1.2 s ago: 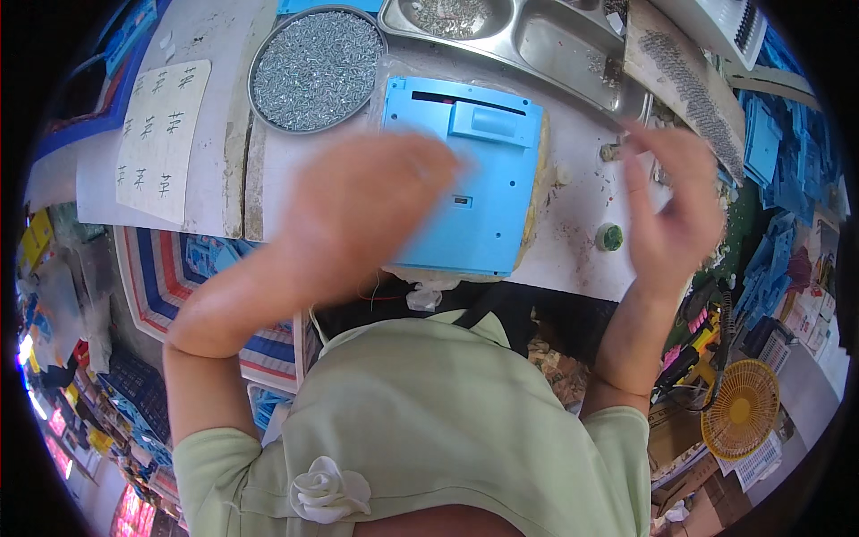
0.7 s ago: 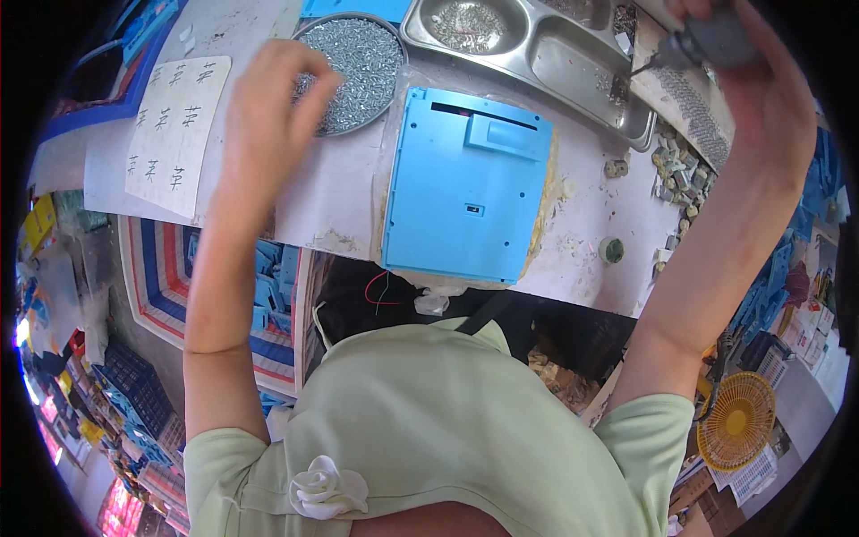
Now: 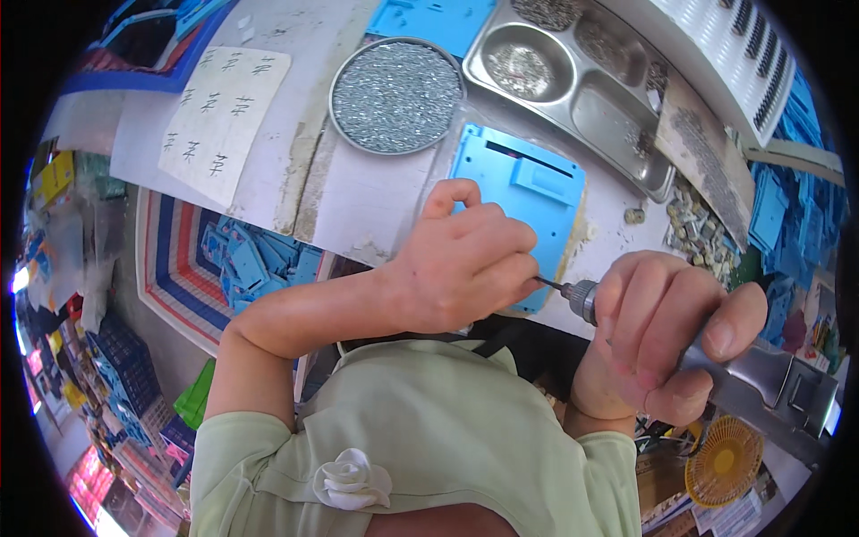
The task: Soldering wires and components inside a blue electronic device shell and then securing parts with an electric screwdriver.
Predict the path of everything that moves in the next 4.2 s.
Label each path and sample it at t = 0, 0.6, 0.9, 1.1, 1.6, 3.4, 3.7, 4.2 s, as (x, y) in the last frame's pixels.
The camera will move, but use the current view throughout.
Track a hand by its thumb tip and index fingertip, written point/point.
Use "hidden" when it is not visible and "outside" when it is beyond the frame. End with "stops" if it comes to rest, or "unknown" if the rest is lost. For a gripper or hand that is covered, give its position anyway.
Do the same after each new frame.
grey electric screwdriver: (732, 372) (703, 373) (671, 403) (659, 405) (661, 395) (697, 259) (667, 155) (592, 75)
left hand: (521, 287)/(523, 270) (387, 68)/(380, 60) (400, 72)/(382, 69) (426, 117)/(404, 112) (491, 262)/(498, 250) (494, 238)/(503, 220) (445, 139)/(434, 111) (394, 97)/(378, 99)
right hand: (692, 416)/(724, 336) (643, 385)/(682, 322) (588, 390)/(635, 355) (570, 385)/(613, 358) (550, 359)/(595, 341) (630, 326)/(664, 232) (636, 166)/(628, 91) (496, 66)/(517, 45)

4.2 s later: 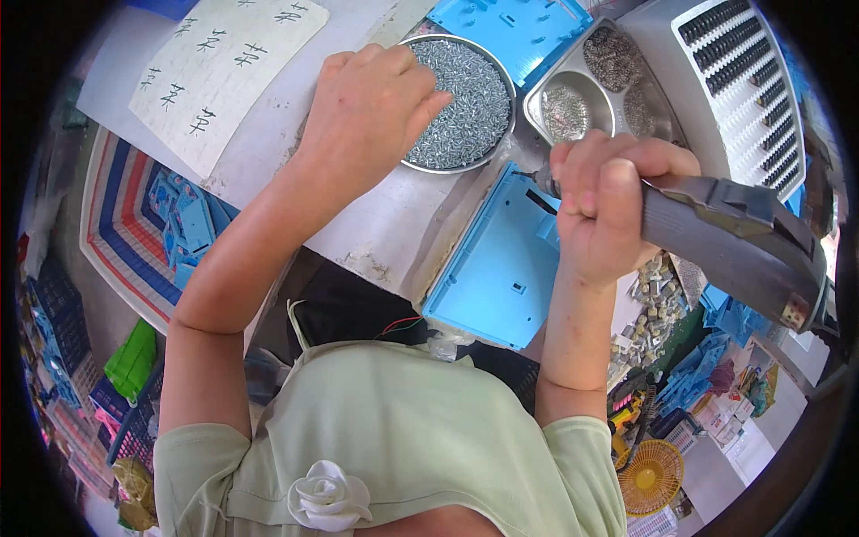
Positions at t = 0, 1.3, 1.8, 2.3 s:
grey electric screwdriver: (685, 219) (645, 411) (572, 402) (589, 456)
left hand: (437, 101)/(417, 97) (440, 238)/(431, 232) (428, 280)/(429, 274) (422, 284)/(456, 261)
right hand: (610, 161)/(631, 145) (572, 407)/(616, 342) (468, 362)/(518, 322) (495, 445)/(554, 399)

